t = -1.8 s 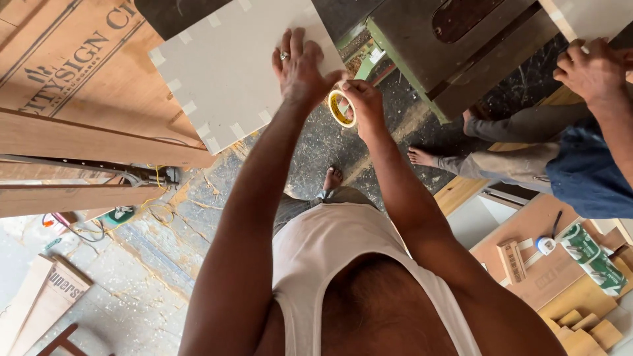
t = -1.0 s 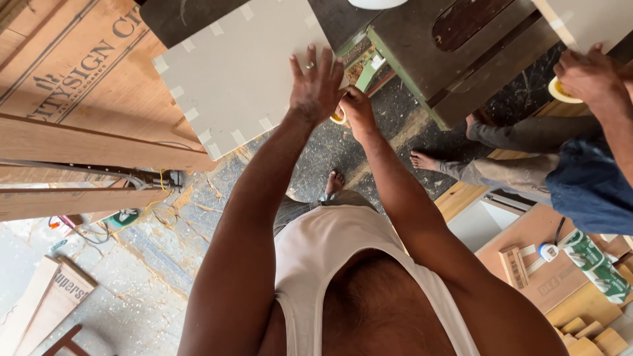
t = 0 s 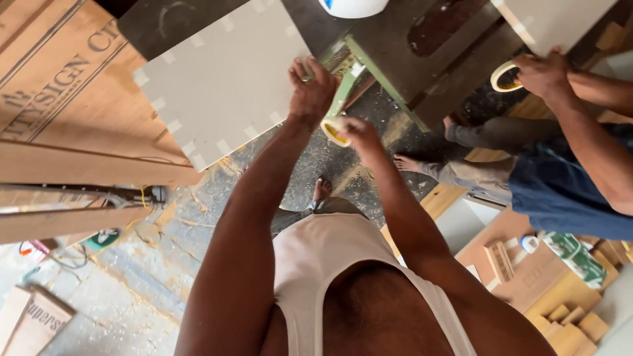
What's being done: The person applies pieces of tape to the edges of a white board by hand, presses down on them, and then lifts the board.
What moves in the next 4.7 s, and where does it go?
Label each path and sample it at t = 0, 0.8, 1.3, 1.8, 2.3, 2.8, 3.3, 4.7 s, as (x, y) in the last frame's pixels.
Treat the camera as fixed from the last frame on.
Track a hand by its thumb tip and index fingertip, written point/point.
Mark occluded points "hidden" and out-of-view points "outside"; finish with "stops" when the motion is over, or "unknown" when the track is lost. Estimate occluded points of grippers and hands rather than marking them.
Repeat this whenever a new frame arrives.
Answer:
white board with taped edges: (229, 83) (227, 81) (227, 79) (229, 78) (225, 82) (225, 80) (215, 85) (220, 122)
masking tape roll with yellow core: (336, 131) (416, 35) stops
left hand: (319, 88)/(324, 69) (176, 101)/(129, 91) (165, 93)/(135, 84) (167, 111)/(154, 104) (171, 120)/(142, 104) (167, 118)/(142, 101) (151, 142)/(137, 127) (127, 172)/(135, 164)
right hand: (339, 129)/(337, 124) (294, 75)/(293, 46) (183, 103)/(194, 53) (225, 72)/(235, 25) (238, 65)/(240, 18) (249, 92)/(247, 48) (305, 55)/(303, 42) (310, 123)/(312, 67)

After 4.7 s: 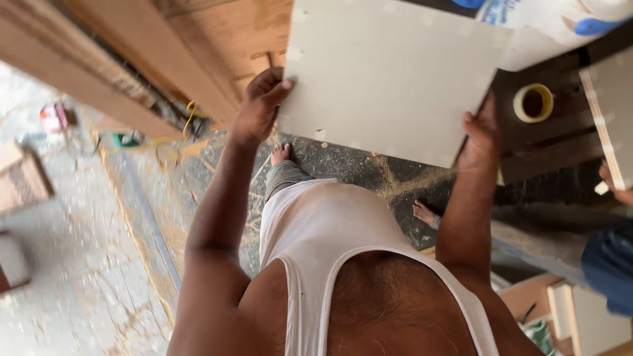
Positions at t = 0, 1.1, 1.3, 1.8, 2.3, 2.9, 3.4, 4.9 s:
white board with taped edges: (388, 81) (374, 51) (365, 62) (357, 68) (375, 39) (372, 24) hidden outside
plain white laminated board: hidden hidden hidden hidden hidden outside outside (422, 298)
left hand: (289, 82)/(293, 79) outside outside (313, 2)/outside outside (403, 110)/(416, 67) (397, 296)/(414, 285) (370, 247)/(378, 231)
right hand: (459, 118)/(478, 78) (434, 113)/(457, 103) (433, 115)/(462, 107) (389, 122)/(410, 119) (384, 103)/(405, 100) (351, 223)/(361, 225) outside outside

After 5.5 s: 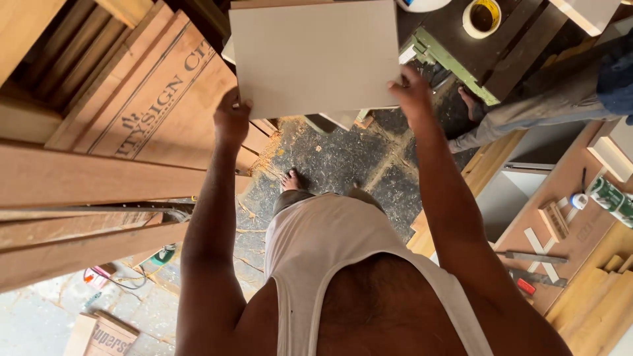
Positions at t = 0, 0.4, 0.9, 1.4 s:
left hand: (250, 101)/(243, 88) (279, 119)/(244, 85) (260, 108)/(252, 88) (256, 96)/(261, 82)
right hand: (389, 86)/(390, 71) (377, 16)/(387, 2) outside outside

